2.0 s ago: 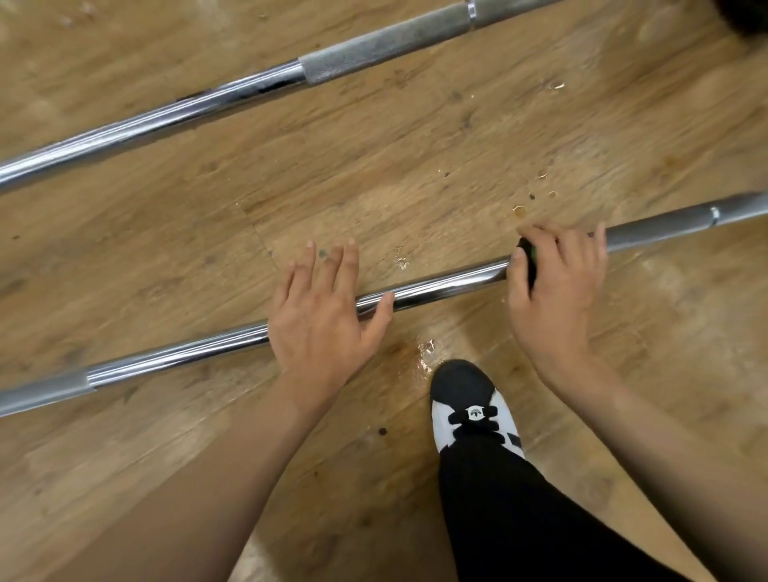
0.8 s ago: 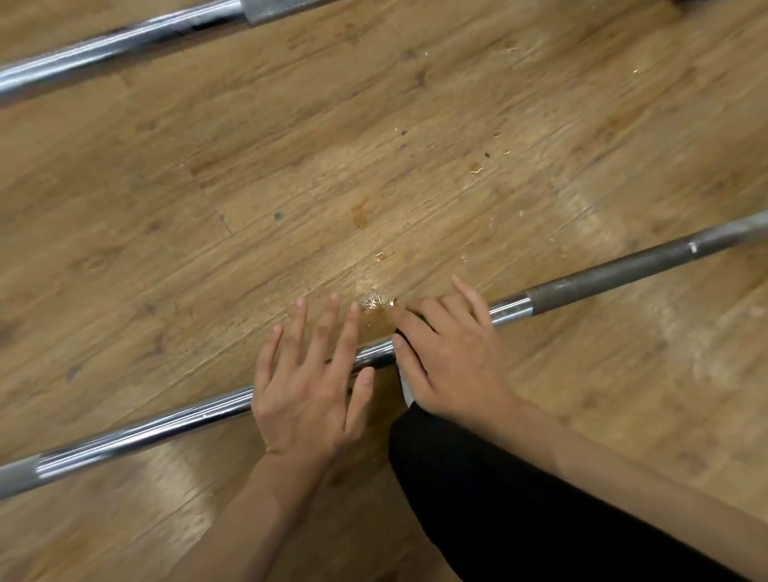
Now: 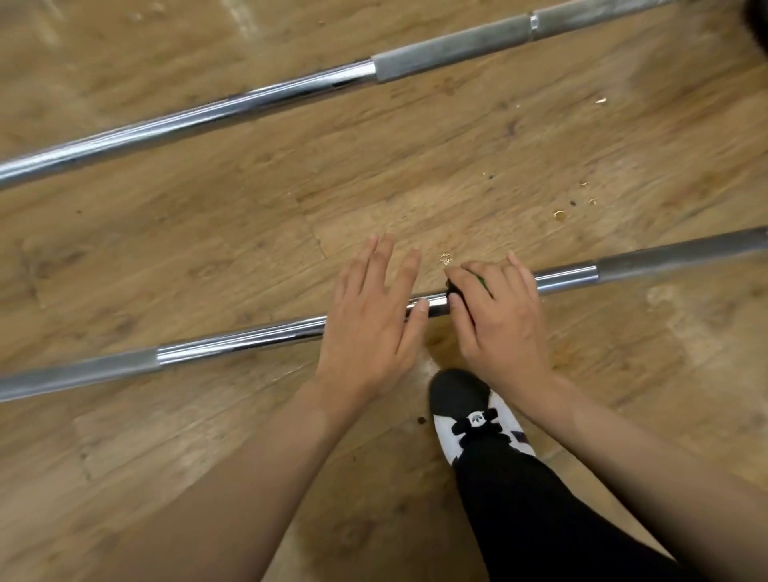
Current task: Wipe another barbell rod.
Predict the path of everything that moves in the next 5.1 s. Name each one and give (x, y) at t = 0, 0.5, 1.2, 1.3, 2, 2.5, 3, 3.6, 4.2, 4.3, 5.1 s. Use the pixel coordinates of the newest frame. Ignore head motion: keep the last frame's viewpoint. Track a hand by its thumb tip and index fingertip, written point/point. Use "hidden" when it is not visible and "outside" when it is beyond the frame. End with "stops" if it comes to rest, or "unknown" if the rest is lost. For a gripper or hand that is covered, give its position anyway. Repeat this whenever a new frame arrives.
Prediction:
green and black sponge: (462, 294) (455, 255) (423, 254) (436, 252) (363, 271) (419, 282) (409, 340) (379, 366) (358, 323) (329, 316) (286, 266)
steel barbell with small black plate: (378, 314) (352, 276) (338, 276) (338, 278) (323, 285) (328, 310) (323, 367) (318, 393) (291, 337) (282, 329) (248, 282)
left hand: (419, 292)/(405, 249) (219, 275)/(197, 237) (215, 273)/(188, 229) (219, 275)/(190, 232) (220, 281)/(186, 238) (219, 315)/(189, 265) (216, 378)/(197, 324) (221, 402)/(201, 352) (216, 333)/(198, 295) (216, 322)/(198, 287) (220, 278)/(209, 231)
right hand: (457, 288)/(453, 270) (450, 243)/(455, 236) (415, 247)/(423, 230) (434, 244)/(441, 229) (356, 267)/(366, 252) (411, 284)/(421, 263) (407, 346)/(409, 321) (388, 387)/(369, 350) (354, 338)/(349, 306) (322, 323)/(322, 286) (276, 267)/(286, 241)

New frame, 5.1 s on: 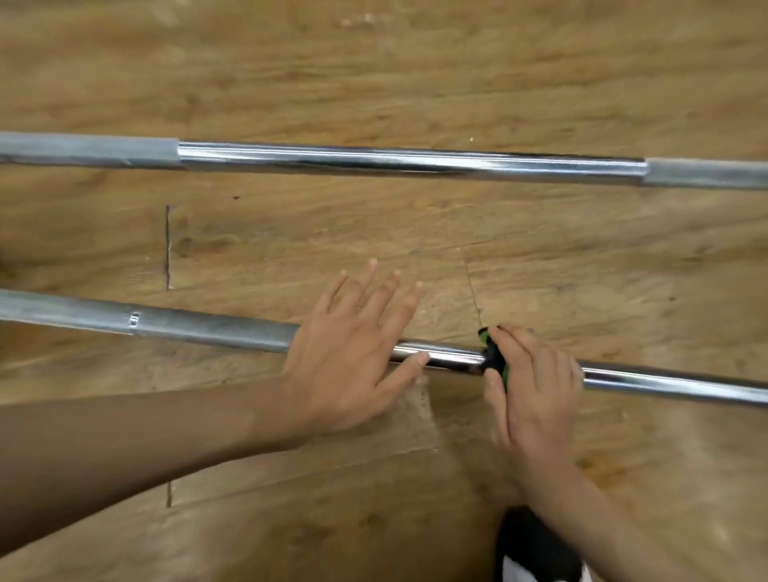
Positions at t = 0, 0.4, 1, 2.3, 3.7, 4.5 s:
green and black sponge: (498, 358) (496, 359) (493, 342) (566, 357) (484, 498) (369, 411)
steel barbell with small black plate: (444, 358) (450, 358) (456, 344) (432, 341) (360, 484) (333, 411)
left hand: (420, 347)/(407, 282) (417, 378)/(418, 298) (419, 361)/(416, 279) (335, 317)/(319, 280) (308, 482)/(317, 404) (281, 401)/(287, 331)
right hand: (494, 360)/(497, 325) (487, 366)/(500, 321) (473, 355)/(494, 317) (569, 366)/(570, 326) (480, 501)/(487, 459) (363, 432)/(360, 375)

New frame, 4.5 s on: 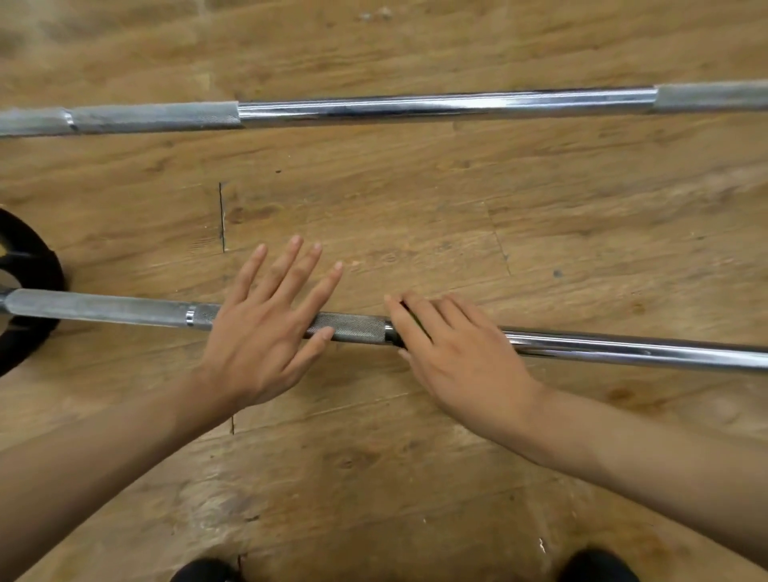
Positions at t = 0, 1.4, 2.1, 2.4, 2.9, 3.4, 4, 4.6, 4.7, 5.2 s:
green and black sponge: (410, 325) (481, 250) (387, 305) (507, 376) (455, 469) (420, 481) (436, 440) (438, 398) (420, 384) (354, 368)
steel barbell with small black plate: (378, 330) (405, 259) (348, 321) (383, 382) (375, 477) (379, 492) (383, 442) (358, 398) (331, 387) (249, 355)
left hand: (333, 318)/(334, 261) (343, 223)/(333, 189) (340, 318)/(330, 256) (340, 403)/(325, 318) (303, 551)/(335, 430) outside/(347, 466) (316, 531)/(352, 417) (327, 455)/(342, 356) (296, 443)/(306, 345) (162, 333)/(162, 266)
right hand: (406, 343)/(401, 294) (478, 244)/(483, 234) (371, 310)/(381, 308) (509, 381)/(508, 358) (445, 487)/(435, 432) (413, 507)/(401, 449) (436, 457)/(412, 409) (432, 411)/(421, 366) (412, 402)/(403, 365) (345, 378)/(352, 340)

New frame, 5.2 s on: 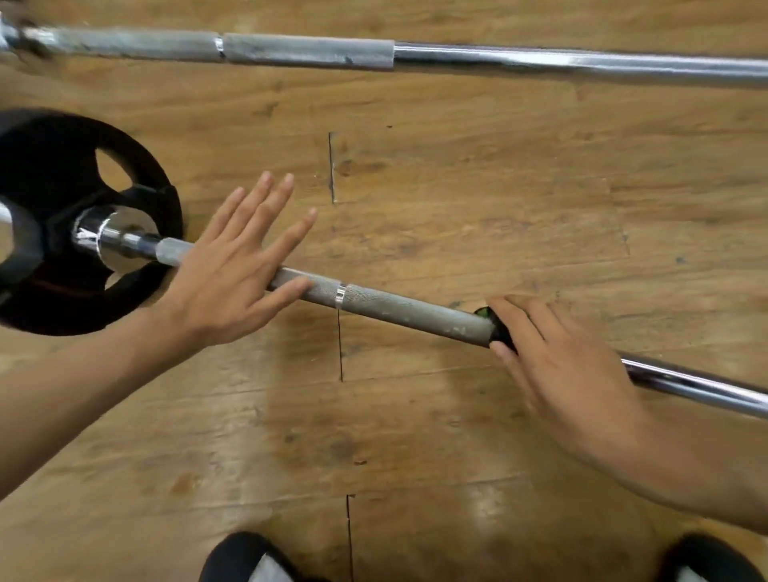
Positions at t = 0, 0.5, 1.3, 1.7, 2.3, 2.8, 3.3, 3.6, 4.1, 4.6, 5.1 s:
green and black sponge: (500, 328) (456, 314) (375, 263) (378, 269) (345, 291) (404, 363) (415, 410) (374, 361) (448, 304) (448, 310) (461, 403)
steel barbell with small black plate: (384, 305) (381, 301) (340, 265) (350, 271) (320, 297) (328, 352) (322, 375) (325, 346) (350, 287) (347, 294) (321, 377)
left hand: (311, 272)/(308, 206) (317, 252)/(305, 201) (333, 234)/(319, 181) (331, 237)/(314, 191) (297, 255)/(301, 210) (282, 313)/(281, 255) (274, 339)/(273, 279) (289, 309)/(285, 257) (313, 246)/(307, 204) (312, 252)/(303, 211) (283, 345)/(268, 278)
right hand: (494, 336)/(496, 300) (450, 317)/(464, 285) (361, 261)/(376, 233) (377, 271)/(394, 236) (347, 304)/(356, 292) (422, 389)/(397, 337) (449, 435)/(390, 404) (400, 383)/(357, 332) (424, 304)/(443, 273) (445, 320)/(444, 281) (475, 415)/(444, 363)

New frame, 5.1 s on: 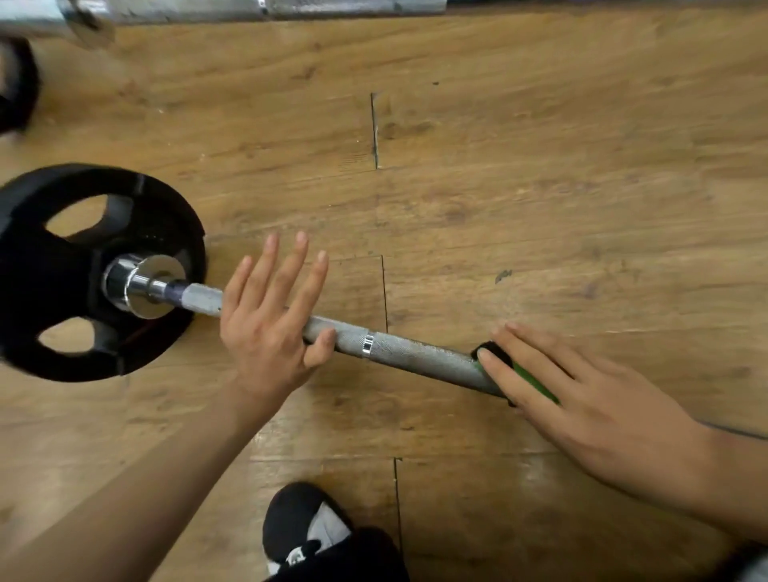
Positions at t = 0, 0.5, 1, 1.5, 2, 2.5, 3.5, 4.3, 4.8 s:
green and black sponge: (516, 374) (512, 391) (516, 416) (404, 372) (434, 283) (441, 223) (469, 182) (692, 219) (560, 266)
steel barbell with small black plate: (371, 344) (363, 353) (360, 368) (355, 364) (387, 289) (399, 226) (407, 171) (429, 181) (410, 233)
left hand: (334, 312)/(317, 245) (328, 320)/(313, 256) (322, 339)/(308, 272) (326, 338)/(312, 272) (355, 254)/(330, 250) (380, 181)/(364, 144) (409, 132)/(389, 101) (406, 146)/(393, 118) (375, 198)/(374, 163)
right hand: (530, 387)/(498, 333) (529, 408)/(496, 348) (551, 434)/(486, 393) (430, 397)/(388, 345) (435, 294)/(441, 251) (425, 228)/(439, 188) (427, 165)/(439, 132) (682, 220)/(699, 204) (569, 291)/(552, 236)

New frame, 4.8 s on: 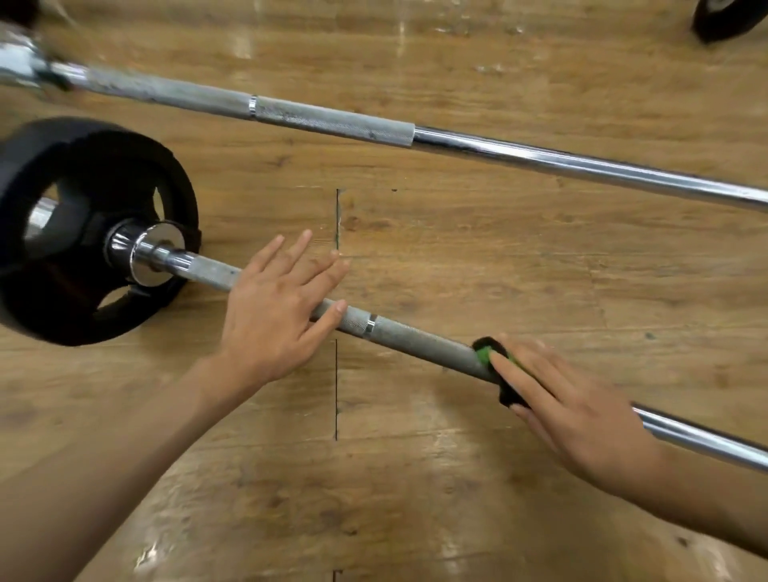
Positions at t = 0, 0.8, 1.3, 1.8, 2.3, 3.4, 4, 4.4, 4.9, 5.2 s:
green and black sponge: (503, 368) (336, 494) (390, 468) (478, 453) (404, 351) (333, 335) (337, 327) (321, 312) (210, 284) (252, 272)
steel barbell with small black plate: (371, 325) (282, 498) (327, 453) (350, 394) (352, 352) (267, 316) (261, 296) (246, 292) (146, 259) (150, 255)
left hand: (342, 292)/(341, 258) (273, 487)/(278, 409) (294, 439)/(294, 367) (330, 391)/(320, 318) (312, 346)/(313, 280) (117, 233)/(147, 168) (135, 253)/(135, 189) (140, 256)/(121, 181) (117, 252)/(122, 183) (123, 228)/(139, 170)
right hand: (510, 392)/(495, 342) (344, 538)/(311, 465) (420, 505)/(372, 438) (510, 473)/(455, 422) (390, 363)/(404, 324) (326, 339)/(340, 311) (332, 319)/(351, 302) (316, 305)/(334, 294) (213, 288)/(232, 259) (246, 270)/(266, 256)

